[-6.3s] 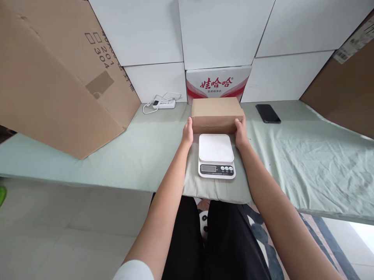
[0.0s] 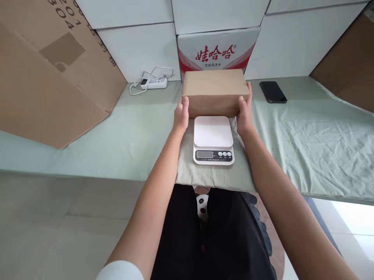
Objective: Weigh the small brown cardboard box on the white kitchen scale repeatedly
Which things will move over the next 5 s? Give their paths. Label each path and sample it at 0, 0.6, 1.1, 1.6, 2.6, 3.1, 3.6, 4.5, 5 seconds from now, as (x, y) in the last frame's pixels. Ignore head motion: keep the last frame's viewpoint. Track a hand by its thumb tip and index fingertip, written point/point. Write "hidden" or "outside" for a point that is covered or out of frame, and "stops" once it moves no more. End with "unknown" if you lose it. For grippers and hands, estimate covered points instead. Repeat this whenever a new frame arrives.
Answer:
small brown cardboard box: (214, 93) (221, 114) (220, 113) (221, 113) (223, 113) (225, 75) (215, 95) stops
left hand: (186, 95)/(191, 89) (175, 129)/(188, 117) (171, 129)/(187, 121) (168, 130)/(188, 119) (174, 134)/(190, 122) (180, 93)/(190, 88) (171, 96)/(177, 92) (169, 94)/(180, 93) (172, 95)/(184, 95)
right hand: (241, 97)/(246, 79) (252, 130)/(264, 101) (251, 130)/(261, 102) (256, 131)/(270, 101) (257, 131)/(259, 106) (250, 91)/(273, 58) (250, 94)/(264, 80) (244, 101)/(253, 88) (242, 102)/(255, 89)

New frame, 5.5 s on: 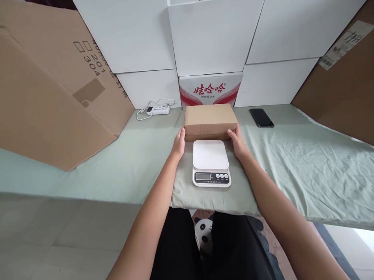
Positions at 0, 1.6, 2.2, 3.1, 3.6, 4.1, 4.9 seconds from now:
small brown cardboard box: (210, 122) (218, 141) (218, 141) (212, 117) (212, 121) (211, 120) (219, 141)
left hand: (182, 126)/(189, 125) (186, 165)/(187, 144) (175, 163)/(172, 142) (183, 120)/(187, 116) (175, 121)/(179, 119) (187, 122)/(192, 117) (188, 160)/(188, 141)
right hand: (227, 131)/(228, 117) (236, 159)/(254, 137) (258, 154)/(272, 136) (233, 119)/(238, 105) (252, 120)/(248, 113) (231, 122)/(234, 111) (245, 156)/(253, 134)

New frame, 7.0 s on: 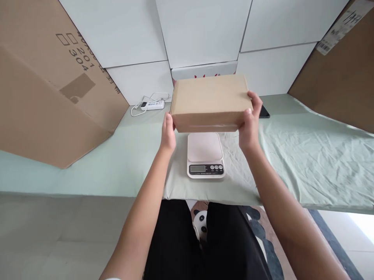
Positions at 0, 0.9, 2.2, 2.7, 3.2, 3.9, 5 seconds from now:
small brown cardboard box: (211, 103) (203, 116) (203, 114) (208, 108) (212, 133) (210, 132) (208, 132)
left hand: (166, 116)/(180, 111) (173, 116)/(182, 118) (167, 116)/(180, 115) (177, 127)/(181, 112) (179, 151)/(184, 135) (173, 150)/(175, 133) (175, 150)/(181, 137)
right hand: (246, 109)/(243, 95) (227, 113)/(226, 104) (237, 110)/(227, 105) (228, 125)/(243, 101) (235, 149)/(245, 126) (244, 146)/(244, 128) (242, 147)/(236, 131)

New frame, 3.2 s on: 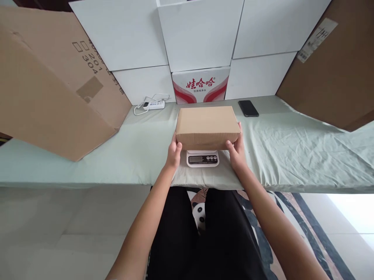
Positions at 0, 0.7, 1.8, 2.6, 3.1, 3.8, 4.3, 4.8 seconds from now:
small brown cardboard box: (207, 128) (205, 127) (204, 127) (206, 106) (202, 113) (201, 112) (201, 104) (204, 128)
left hand: (180, 141)/(184, 129) (175, 141)/(176, 128) (176, 141)/(181, 131) (176, 116)/(182, 111) (174, 114)/(177, 112) (175, 113)/(181, 112) (175, 120)/(177, 107) (179, 146)/(179, 129)
right hand: (226, 140)/(235, 121) (233, 137)/(234, 122) (232, 138)/(228, 125) (228, 116)/(234, 98) (219, 114)/(224, 103) (221, 114)/(224, 107) (219, 121)/(232, 98) (224, 140)/(235, 121)

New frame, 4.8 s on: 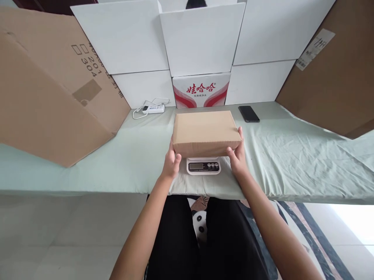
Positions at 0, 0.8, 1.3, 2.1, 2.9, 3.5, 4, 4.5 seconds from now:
small brown cardboard box: (206, 134) (205, 134) (205, 134) (204, 132) (202, 118) (202, 119) (203, 112) (210, 132)
left hand: (180, 153)/(180, 135) (157, 150)/(156, 133) (164, 149)/(164, 134) (173, 150)/(180, 137) (164, 120)/(169, 117) (174, 118)/(183, 116) (178, 120)/(183, 115) (180, 146)/(186, 132)
right hand: (226, 147)/(237, 127) (245, 148)/(264, 128) (243, 144)/(254, 127) (227, 148)/(237, 127) (230, 118)/(235, 110) (224, 119)/(227, 112) (220, 121)/(227, 106) (230, 143)/(241, 125)

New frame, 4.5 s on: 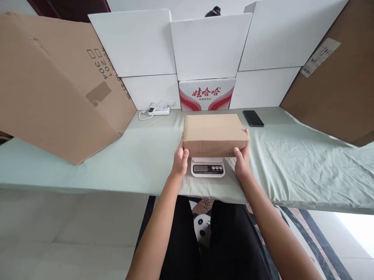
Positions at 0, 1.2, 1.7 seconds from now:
left hand: (186, 148)/(191, 135) (175, 147)/(174, 133) (180, 146)/(181, 133)
right hand: (234, 147)/(246, 129) (247, 144)/(254, 130) (246, 140)/(240, 130)

